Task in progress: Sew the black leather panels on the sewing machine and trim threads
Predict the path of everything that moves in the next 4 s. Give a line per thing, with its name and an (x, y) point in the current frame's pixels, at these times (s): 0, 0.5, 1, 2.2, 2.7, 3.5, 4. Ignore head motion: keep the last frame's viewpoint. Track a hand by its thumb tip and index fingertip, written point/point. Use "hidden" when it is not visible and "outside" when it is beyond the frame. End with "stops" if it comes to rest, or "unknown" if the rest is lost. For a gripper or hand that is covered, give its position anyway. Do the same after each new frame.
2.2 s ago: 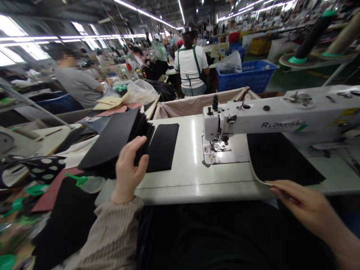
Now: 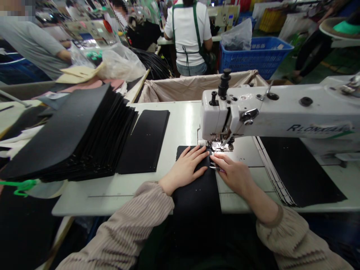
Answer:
black leather panel: (196, 194) (196, 181) (195, 165) (193, 136) (193, 127) stops
left hand: (206, 168)/(211, 153) (205, 167)/(211, 155) (204, 166)/(210, 156) (202, 165)/(209, 155) (203, 161)/(208, 152) stops

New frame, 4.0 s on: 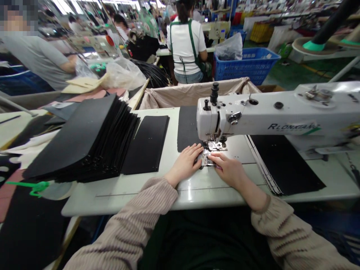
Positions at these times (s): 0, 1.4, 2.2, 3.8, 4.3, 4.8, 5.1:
black leather panel: (192, 129) (198, 187) (199, 188) (160, 190) (71, 133) stops
thread snips: (213, 165) (271, 201) (247, 202) (277, 184) (295, 200) (293, 196) (292, 195)
left hand: (201, 160)/(205, 149) (229, 210)/(228, 187) (241, 210)/(241, 210) (48, 216)/(52, 190) (91, 152)/(97, 136) (144, 155)/(145, 151) (221, 146)/(230, 149)
right hand: (217, 166)/(208, 157) (264, 202)/(262, 196) (253, 206)/(254, 211) (265, 188)/(258, 180) (289, 199)/(280, 185) (293, 197)/(282, 183) (292, 196)/(282, 183)

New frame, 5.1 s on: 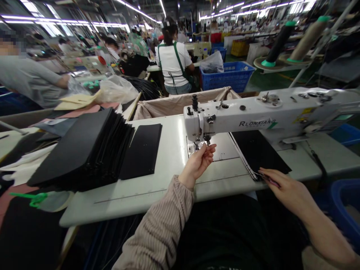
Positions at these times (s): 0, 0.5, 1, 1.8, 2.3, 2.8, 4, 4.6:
black leather panel: (260, 152) (260, 153) (210, 204) (191, 187) (190, 185) (190, 184) (187, 170) (186, 156)
thread snips: (268, 179) (268, 178) (220, 197) (202, 164) stops
left hand: (206, 144)/(214, 146) (205, 143)/(212, 144) (211, 190)/(215, 174) (195, 169)/(197, 155) (196, 170)/(198, 154) (196, 169)/(198, 154) (194, 167)/(197, 155) (193, 166)/(197, 156)
right hand: (268, 180)/(260, 171) (270, 181)/(260, 171) (211, 198)/(204, 196) (205, 163)/(199, 155) stops

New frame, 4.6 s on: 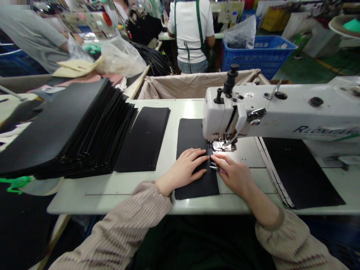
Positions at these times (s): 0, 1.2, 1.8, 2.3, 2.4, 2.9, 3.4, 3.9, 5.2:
black leather panel: (196, 154) (194, 126) (194, 123) (194, 123) (195, 124) (181, 168) (199, 194) (201, 194) (204, 198)
thread snips: (217, 169) (216, 168) (216, 168) (217, 167) (218, 166) (226, 170) (286, 222) (263, 218) (253, 202)
left hand: (205, 170)/(211, 157) (204, 165)/(208, 152) (205, 164)/(207, 147) (204, 164)/(204, 143) (204, 164)/(204, 143) (203, 175)/(191, 155) (208, 219)/(216, 199) (249, 211)/(245, 211) (226, 256)/(217, 261)
right hand: (220, 168)/(212, 157) (221, 168)/(212, 157) (221, 169)/(212, 158) (221, 168)/(212, 158) (221, 168)/(213, 158) (229, 173)/(220, 164) (278, 219)/(268, 211) (264, 228)/(264, 226) (251, 206)/(248, 197)

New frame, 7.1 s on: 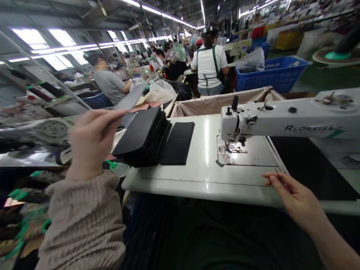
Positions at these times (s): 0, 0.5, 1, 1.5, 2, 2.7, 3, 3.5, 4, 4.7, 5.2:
black leather panel: (130, 100) (136, 130) stops
black leather panel: (312, 167) (312, 167) (307, 164) (226, 205) (218, 183) (218, 180) (218, 178) (217, 174) (216, 168) (215, 153) (214, 143)
thread snips: (283, 182) (318, 192) (322, 203) (244, 180) (232, 163) stops
left hand: (129, 129)/(132, 120) (148, 146)/(148, 139) (230, 166)/(234, 165) (235, 193)/(239, 177) (224, 168)/(226, 155) stops
right hand: (271, 181)/(265, 176) (302, 190)/(300, 179) (323, 205)/(306, 189) (237, 181)/(231, 178) (236, 165)/(229, 155) stops

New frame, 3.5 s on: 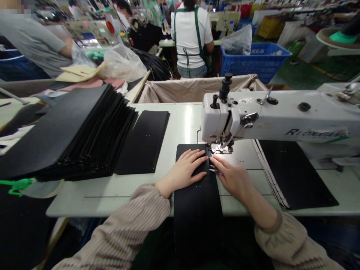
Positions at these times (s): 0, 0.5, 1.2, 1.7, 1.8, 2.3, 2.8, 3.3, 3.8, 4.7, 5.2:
black leather panel: (196, 186) (196, 178) (195, 157) (194, 144) (194, 142) (193, 133) (193, 128) (194, 128) (193, 128) (182, 213) (199, 206)
thread snips: (215, 171) (215, 171) (215, 171) (215, 170) (215, 170) (215, 171) (215, 171) (215, 169) (215, 168) (278, 210) (277, 222)
left hand: (205, 174)/(210, 158) (205, 174)/(210, 158) (205, 174)/(209, 159) (204, 173)/(208, 159) (204, 173)/(208, 158) (204, 172)/(208, 158) (205, 170)/(207, 151) unknown
right hand: (220, 171)/(211, 158) (221, 171)/(211, 158) (221, 171)/(211, 158) (221, 172)/(211, 159) (221, 172)/(211, 158) (221, 172)/(211, 159) (221, 172)/(211, 159) (221, 171)/(211, 159) (220, 171)/(212, 158) (270, 206)/(259, 193) (271, 223)/(268, 215)

